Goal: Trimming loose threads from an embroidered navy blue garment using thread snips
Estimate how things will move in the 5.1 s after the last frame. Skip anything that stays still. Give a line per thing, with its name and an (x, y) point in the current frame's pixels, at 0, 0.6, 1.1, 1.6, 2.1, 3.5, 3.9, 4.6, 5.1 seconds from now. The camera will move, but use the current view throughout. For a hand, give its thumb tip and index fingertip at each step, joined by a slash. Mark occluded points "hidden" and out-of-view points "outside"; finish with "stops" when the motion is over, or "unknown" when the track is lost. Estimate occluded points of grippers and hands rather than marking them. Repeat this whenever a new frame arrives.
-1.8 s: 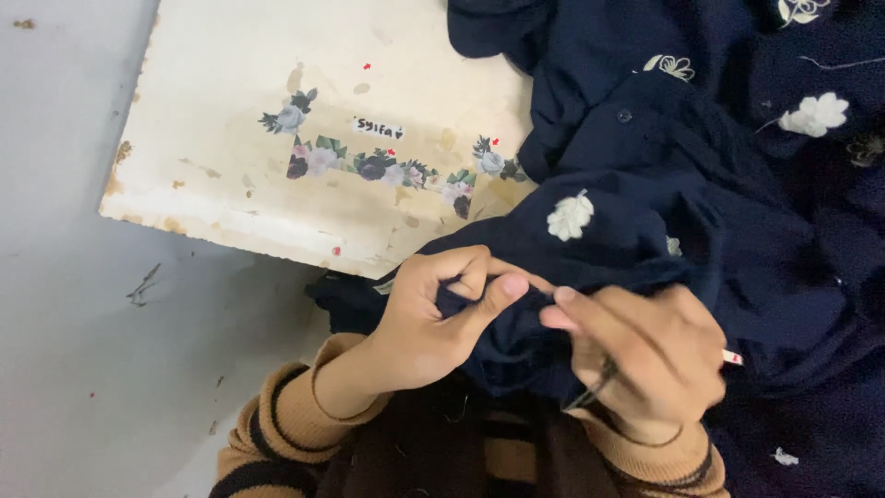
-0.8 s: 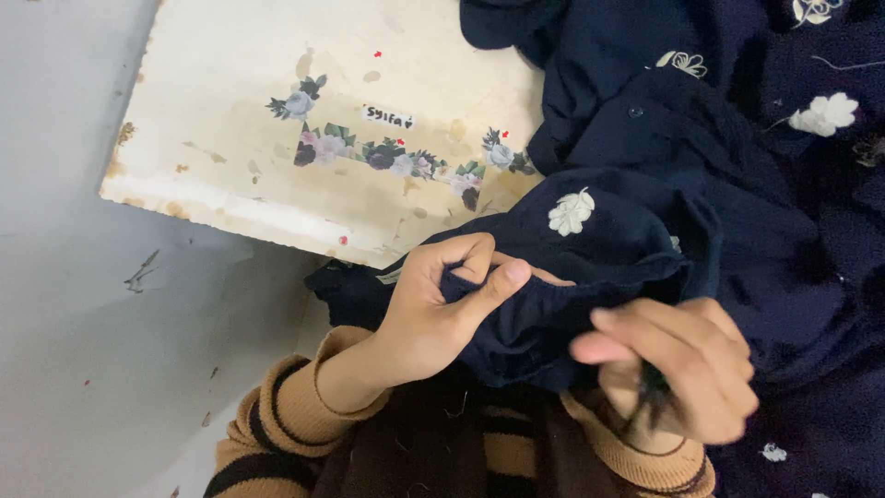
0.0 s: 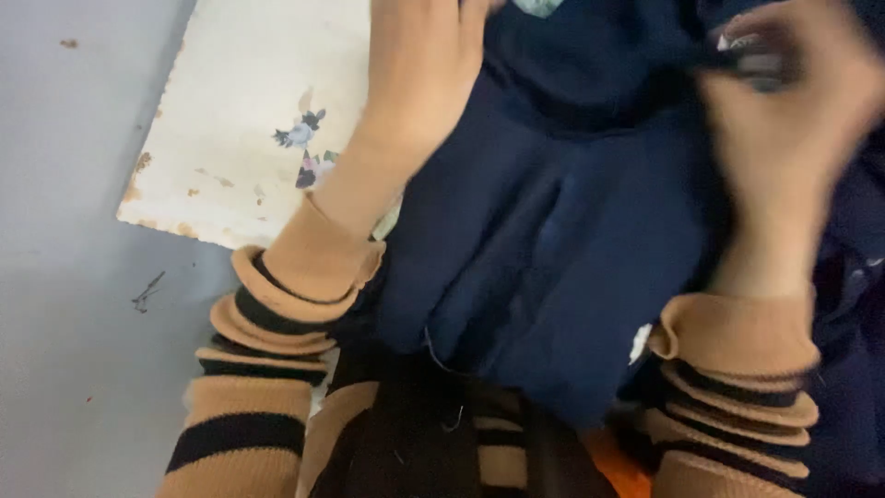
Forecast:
navy blue embroidered garment: (553, 221) (581, 223) (596, 245) (618, 397) (533, 477) (669, 346) (602, 325) (477, 313) (474, 358)
black and teal thread snips: (754, 64) (712, 146) (784, 286) outside outside (798, 431) (669, 371) (527, 409) (538, 385)
left hand: (498, 5)/outside (531, 188)/(513, 207) (524, 312)/(508, 309) (525, 412)/(529, 343) outside/(492, 490) (639, 320)/(630, 335) (592, 318)/(597, 310) (456, 308)/(461, 296) (447, 344)/(458, 333)
right hand: (718, 98)/(723, 67) (682, 142)/(670, 114) (719, 268)/(727, 256) outside outside/(579, 382) (757, 362)/(719, 365) (612, 313)/(622, 309) (528, 335)/(519, 346) (540, 424)/(550, 364)

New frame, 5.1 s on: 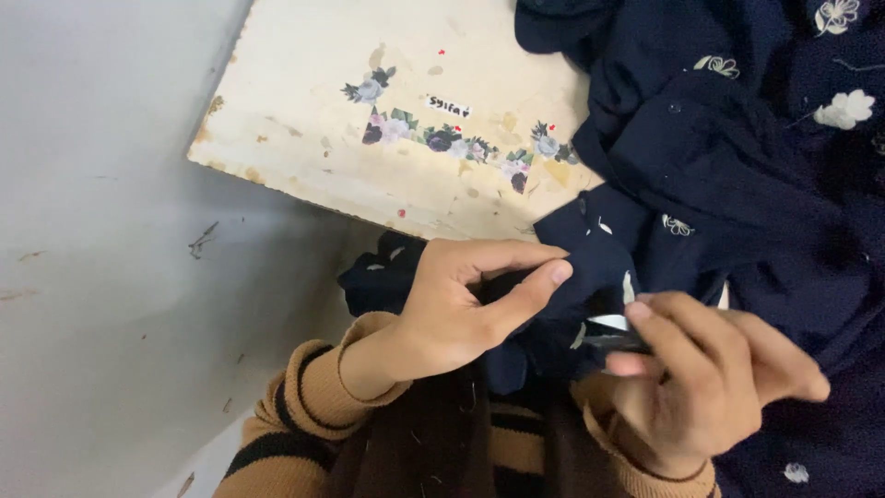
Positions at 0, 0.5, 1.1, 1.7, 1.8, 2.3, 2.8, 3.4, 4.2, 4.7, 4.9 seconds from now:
navy blue embroidered garment: (588, 290) (625, 273) (631, 243) (689, 256) (672, 212) hidden hidden (623, 150) (586, 169) (629, 168) (644, 172)
black and teal thread snips: (629, 335) (642, 318) (644, 295) (765, 287) (758, 307) hidden hidden (653, 212) (645, 289) (663, 295) (717, 309)
left hand: (563, 274)/(567, 268) (585, 263)/(590, 257) (597, 237)/(600, 239) (775, 173)/(743, 213) unknown
right hand: (637, 368)/(638, 317) (643, 301)/(614, 313) (641, 289)/(617, 285) (648, 315)/(688, 264) (647, 343)/(684, 313) unknown

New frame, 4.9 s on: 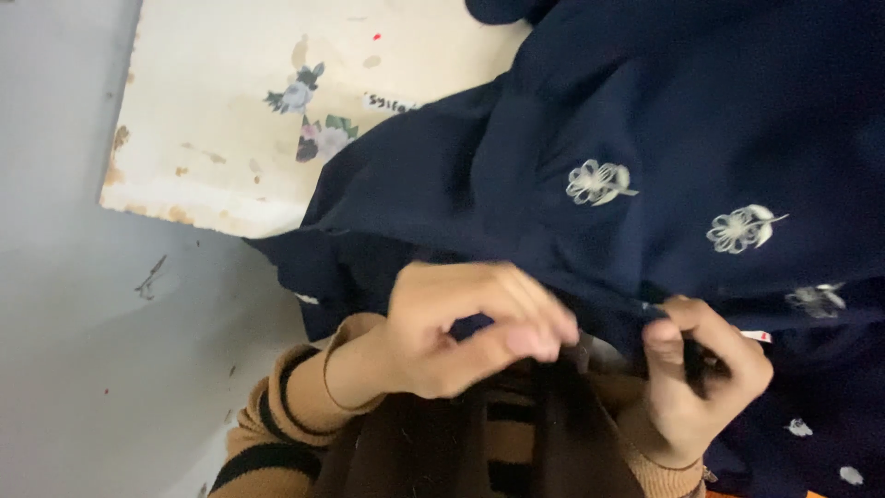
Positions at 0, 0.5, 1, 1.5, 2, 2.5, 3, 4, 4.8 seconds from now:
navy blue embroidered garment: (608, 214) (672, 218) (677, 235) (623, 227) (623, 229) (659, 239) (652, 255) (642, 236) (699, 220)
black and teal thread snips: (705, 367) (696, 349) (734, 347) (687, 318) (706, 344) (779, 454) (662, 377) (641, 395) outside
left hand: (558, 336)/(561, 346) (562, 279)/(567, 277) (587, 320)/(590, 316) (503, 258)/(511, 256) (446, 212)/(455, 225) (593, 354)/(585, 356) (584, 382)/(585, 391) (546, 339)/(538, 342) (665, 70)/(671, 65)
right hand: (652, 320)/(646, 322) (621, 324)/(629, 318) (676, 360)/(690, 317) (633, 310)/(645, 292) (635, 317)/(638, 297) (732, 399)/(737, 370) (676, 371)/(671, 360) (595, 369)/(659, 360) (767, 136)/(857, 56)

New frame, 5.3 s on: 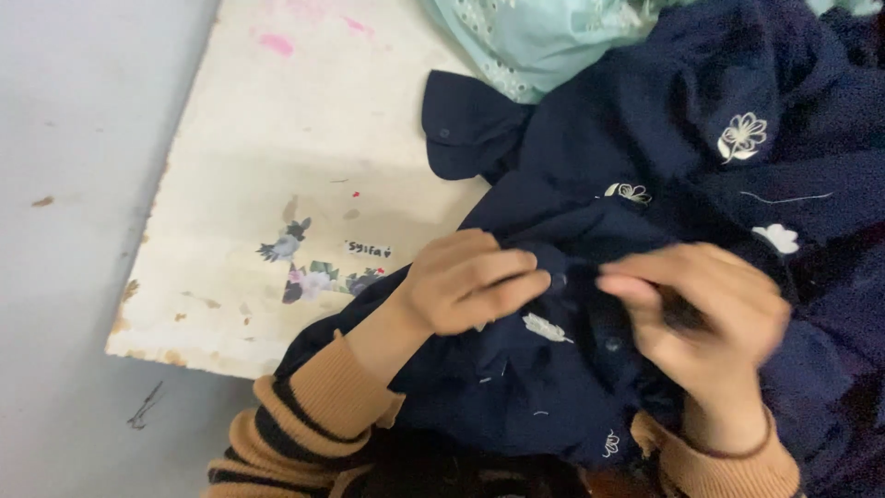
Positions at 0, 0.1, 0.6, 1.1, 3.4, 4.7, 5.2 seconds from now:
navy blue embroidered garment: (581, 311) (579, 290) (560, 268) (573, 289) (608, 350) (511, 233) (508, 249)
black and teal thread snips: (678, 311) (690, 305) (624, 292) (763, 304) outside (592, 305) (618, 320)
left hand: (533, 272)/(545, 274) (533, 276)/(547, 277) (533, 273)/(551, 274) (516, 220)/(530, 220) (547, 333)/(525, 338) (500, 255)/(490, 262) (502, 279)/(480, 284)
right hand: (594, 287)/(604, 281) (665, 319)/(659, 265) (626, 288)/(616, 283) (698, 290)/(725, 284) outside (587, 308)/(590, 307) (554, 317)/(547, 322)

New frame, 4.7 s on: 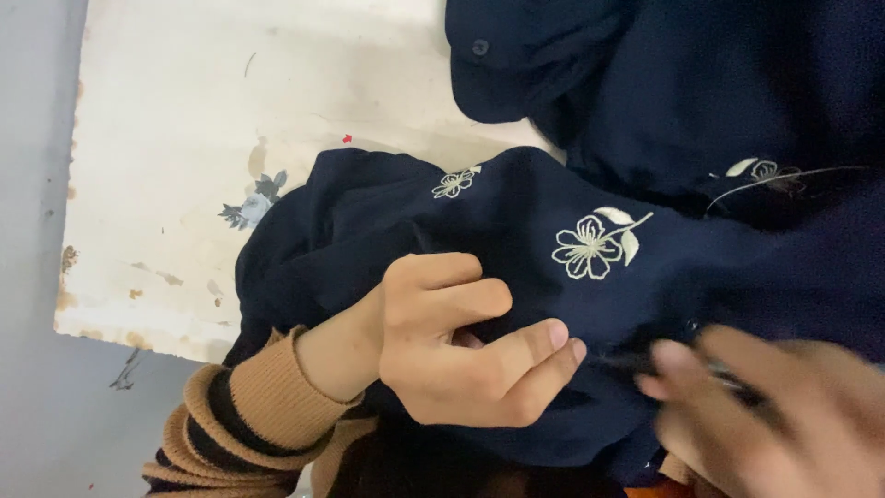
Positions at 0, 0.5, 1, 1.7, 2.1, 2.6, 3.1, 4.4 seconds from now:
navy blue embroidered garment: (595, 297) (588, 327) (577, 346) (578, 355) (586, 355) (630, 418) (613, 391) (598, 369)
black and teal thread snips: (684, 368) (755, 456) (831, 405) (814, 480) (777, 462) (724, 435) (659, 403) (687, 423)
left hand: (570, 331)/(555, 348) (571, 378)/(534, 384) (547, 374)/(492, 406) (548, 384)/(485, 420) (542, 369)/(482, 411) (597, 411)/(604, 407) (584, 398)/(570, 395) (584, 416)/(522, 443)
right hand: (676, 371)/(682, 371) (635, 405)/(627, 421) (790, 367)/(821, 356) (741, 427)/(757, 440) outside/(737, 482) unknown

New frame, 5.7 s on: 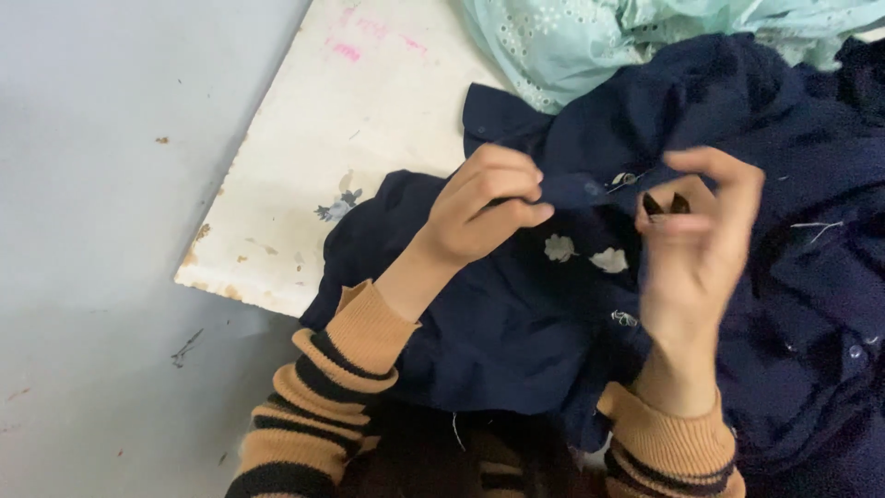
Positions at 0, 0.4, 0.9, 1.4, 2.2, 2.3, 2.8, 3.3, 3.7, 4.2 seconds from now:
navy blue embroidered garment: (567, 284) (571, 285) (569, 279) (569, 249) (550, 255) (555, 252) (567, 248) (559, 254) stops
black and teal thread snips: (666, 208) (629, 222) (621, 221) (748, 159) (625, 199) (614, 204) (701, 232) (594, 213) (597, 213) (625, 225)
left hand: (551, 198)/(538, 208) (539, 219)/(527, 232) (537, 215)/(528, 225) (534, 156)/(538, 134) (521, 153)/(531, 154) (491, 138)/(506, 126) (523, 179)/(518, 201) (526, 203)/(500, 230) (521, 202)/(496, 230) (524, 205)/(496, 236)
right hand: (653, 213)/(658, 169) (634, 219)/(616, 214) (637, 214)/(624, 212) (746, 151)/(747, 136) (578, 210)/(600, 170) (568, 218)/(591, 187) (621, 238)/(645, 211) (589, 209)/(583, 207) (586, 209)/(586, 208) (571, 221)/(580, 223)

